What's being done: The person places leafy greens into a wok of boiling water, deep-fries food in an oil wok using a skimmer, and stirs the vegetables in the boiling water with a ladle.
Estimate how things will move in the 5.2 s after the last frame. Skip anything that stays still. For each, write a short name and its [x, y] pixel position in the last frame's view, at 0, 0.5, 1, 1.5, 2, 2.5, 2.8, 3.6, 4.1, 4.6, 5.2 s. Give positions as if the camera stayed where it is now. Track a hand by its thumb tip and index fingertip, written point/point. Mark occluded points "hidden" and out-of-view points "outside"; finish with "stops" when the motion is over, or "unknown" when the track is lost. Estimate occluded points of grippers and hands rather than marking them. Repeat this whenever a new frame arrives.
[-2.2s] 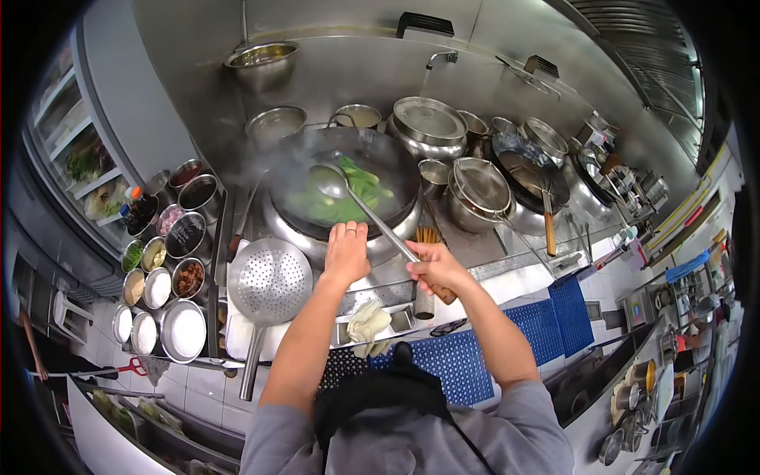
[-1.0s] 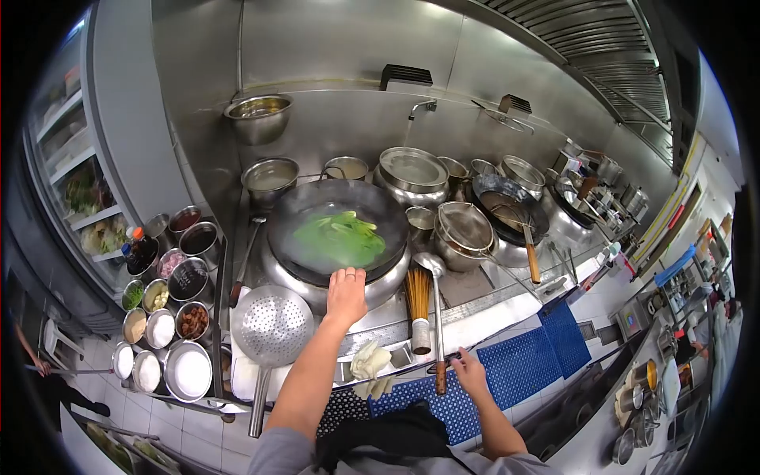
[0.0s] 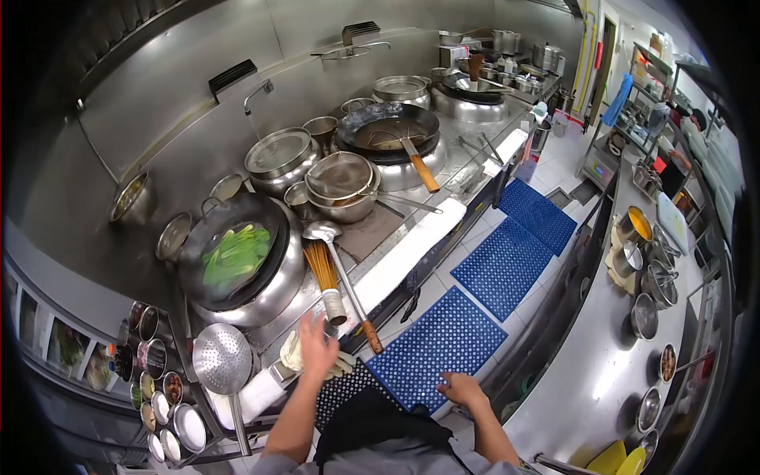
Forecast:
wire skimmer with wooden handle: [406, 145] [406, 145] [405, 142] [415, 127] [405, 128] [411, 147] [411, 147] [417, 142] stops
fine mesh strainer with steel handle: [341, 177] [341, 177] [341, 177] [341, 177] [335, 176] [318, 128] [330, 110] [379, 118] [398, 107] [351, 118] [392, 118]
left hand: [330, 340]/[320, 315] [363, 323]/[365, 311] [355, 274]/[353, 266] [404, 231]/[393, 227] [394, 213]/[392, 209] [352, 183]/[353, 181] [349, 155]/[348, 154] [353, 142]/[354, 143] [367, 136]/[369, 138] [335, 145]/[332, 148] [364, 144]/[366, 146]
right hand: [437, 388]/[443, 377] [443, 328]/[447, 318] [427, 184]/[433, 169] [446, 144]/[444, 131] [433, 149]/[432, 134] [443, 178]/[438, 156] [449, 177]/[443, 155] [463, 167]/[454, 146] [465, 165]/[457, 145] [464, 167]/[455, 146] [469, 160]/[458, 141]

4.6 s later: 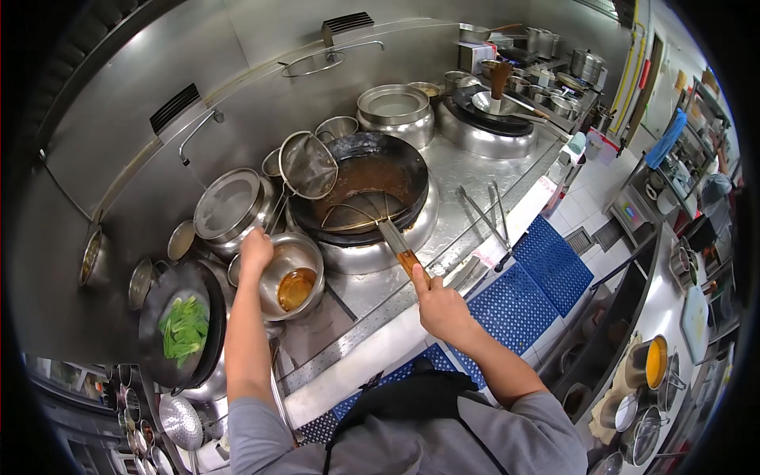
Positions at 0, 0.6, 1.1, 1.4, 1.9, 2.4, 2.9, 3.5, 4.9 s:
wire skimmer with wooden handle: [384, 224] [387, 220] [383, 223] [384, 220] [391, 217] [383, 226] [374, 192] [355, 223] [351, 194]
fine mesh strainer with steel handle: [309, 165] [363, 167] [325, 153] [259, 132] [286, 161] [252, 182] [270, 270] stops
golden fried food pieces: hidden hidden hidden hidden hidden hidden [343, 223] [319, 225] [333, 218]
left hand: [264, 235]/[262, 235] [305, 228]/[307, 231] [281, 224]/[285, 227] [244, 199]/[247, 198] [271, 175]/[268, 175] [248, 292]/[253, 293] [307, 379]/[303, 371] [287, 399]/[301, 384] [270, 399]/[283, 386]
right hand: [428, 304]/[423, 265] [438, 297]/[430, 259] [431, 298]/[426, 262] [432, 297]/[429, 258] [441, 293]/[436, 254] [440, 295]/[428, 256] [429, 231]/[414, 207] [378, 239]/[379, 242] [396, 242]/[386, 209]

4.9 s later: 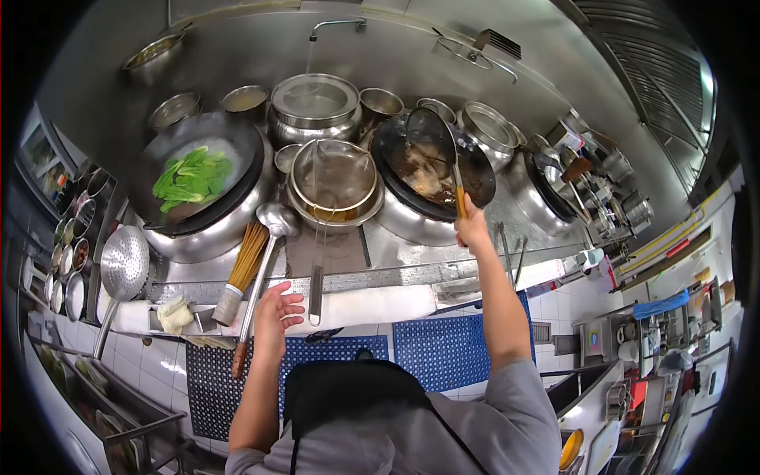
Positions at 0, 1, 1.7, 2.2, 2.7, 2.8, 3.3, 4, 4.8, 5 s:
wire skimmer with wooden handle: [452, 166] [450, 178] [454, 157] [461, 177] [465, 155] [455, 174] [505, 181] [448, 179] [454, 178] [467, 172]
golden fried food pieces: [424, 173] [415, 158] [423, 173] [429, 177] [423, 172] [412, 175] [426, 167] [425, 166] [433, 189] [433, 180]
left hand: [274, 290]/[288, 285] [262, 307]/[273, 303] [280, 295]/[290, 291] [275, 297]/[285, 293] [277, 300]/[286, 296] [284, 301]/[291, 297] [271, 305]/[278, 299] [263, 309]/[268, 301] [280, 302]/[282, 294] [275, 306]/[277, 298]
right hand: [461, 225]/[467, 196] [471, 222]/[475, 202] [462, 228]/[474, 197] [473, 242]/[479, 210] [472, 224]/[477, 195] [470, 235]/[472, 204] [516, 249]/[520, 221] [457, 209]/[459, 202] [471, 254]/[476, 223] [478, 246]/[485, 215]

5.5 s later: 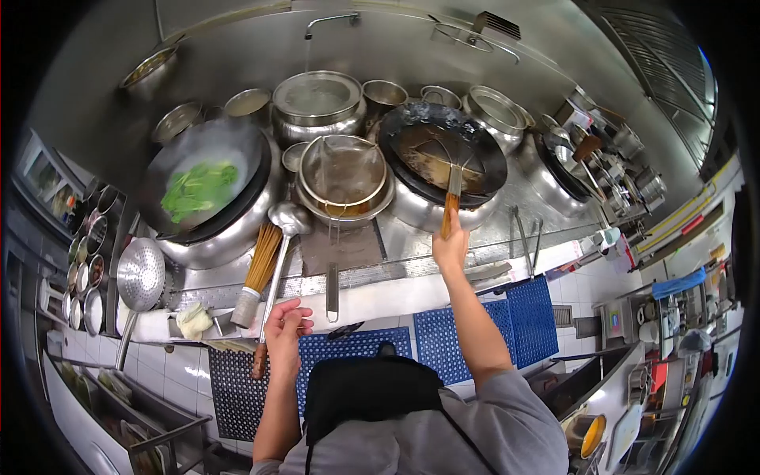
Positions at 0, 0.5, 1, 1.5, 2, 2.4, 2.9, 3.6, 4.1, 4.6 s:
long steel ladle with wooden grip: [275, 281] [275, 281] [275, 281] [275, 281] [275, 281] [285, 278] [301, 120] [244, 170] [210, 213] [199, 208]
wire skimmer with wooden handle: [454, 170] [448, 191] stops
steel swivel faucet: [330, 18] [330, 18] [330, 18] [330, 18] [330, 18] [330, 18] [313, 18] [297, 19] stops
left hand: [295, 311]/[298, 303] [273, 323]/[277, 315] [288, 318]/[294, 311] [374, 285]/[374, 290] [319, 308]/[325, 304] [180, 309]/[182, 302] [178, 294]/[168, 272] [177, 238]/[173, 239] [171, 254]/[168, 234] [167, 256]/[162, 230]
right hand: [438, 236]/[454, 209] [437, 264]/[457, 250] [421, 329]/[412, 334] [408, 325]/[405, 329] [318, 354]/[320, 351] [276, 342]/[280, 347] [270, 170]/[272, 164] [229, 221]/[233, 198] [205, 258]/[210, 240] [185, 245]/[188, 231]

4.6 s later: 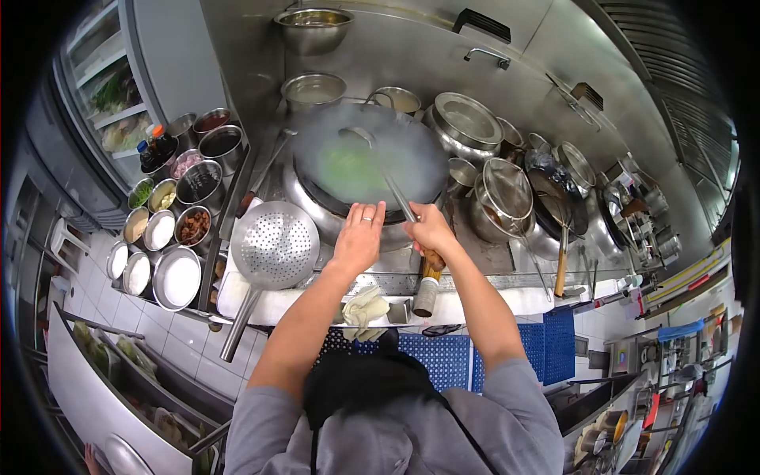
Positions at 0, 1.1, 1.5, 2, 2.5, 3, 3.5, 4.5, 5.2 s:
long steel ladle with wooden grip: [395, 191] [413, 197] [393, 185] [417, 216] [417, 215] [410, 205] [383, 195] [401, 198] [445, 215]
leafy green vegetables: [349, 169] [361, 161] [366, 167] [364, 175] [369, 161] [361, 156] [362, 165] [368, 168] [377, 170]
left hand: [374, 232]/[381, 203] [392, 212]/[382, 214] [389, 218]/[376, 219] [389, 217]/[375, 218] [389, 217]/[377, 219] [388, 216]/[378, 219] [389, 217]/[378, 219] [390, 216]/[377, 218] [386, 203]/[373, 214]
right hand: [407, 226]/[403, 212] [425, 238]/[430, 222] [401, 218]/[402, 208] [442, 268]/[440, 248] [440, 264]/[441, 240] [430, 250]/[431, 231] [396, 223]/[399, 213] [427, 239]/[425, 218] [485, 270]/[482, 240]

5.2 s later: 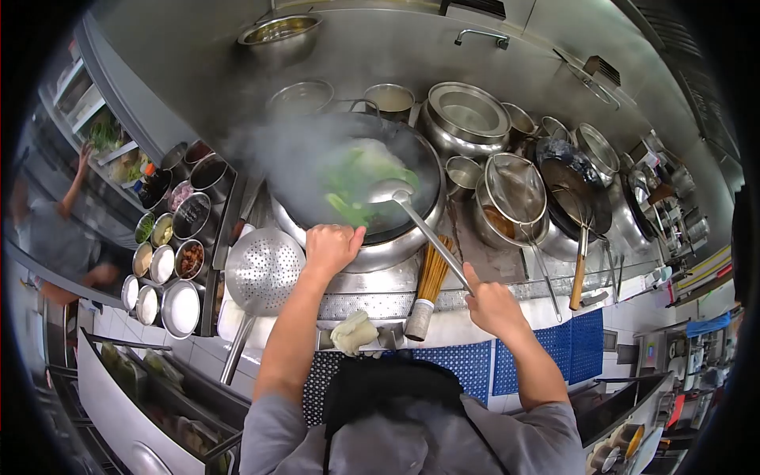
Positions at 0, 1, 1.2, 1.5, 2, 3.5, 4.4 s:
long steel ladle with wooden grip: [431, 235] [434, 247] [429, 248] [411, 229] [398, 230] [391, 225] [408, 224]
leafy green vegetables: [362, 184] [372, 183] [368, 181] [348, 182] [340, 192] [328, 190] [324, 184]
left hand: [358, 230]/[345, 243] [329, 231]/[319, 240] [328, 229]/[319, 237] [331, 230]/[322, 237] [323, 227]/[313, 236] [317, 227]/[310, 232] [309, 242]/[302, 219]
right hand: [474, 299]/[472, 264] [466, 315]/[469, 282] [465, 313]/[467, 280] [447, 288]/[445, 254] [432, 278]/[427, 246] [424, 272]/[422, 241] [436, 276]/[439, 245]

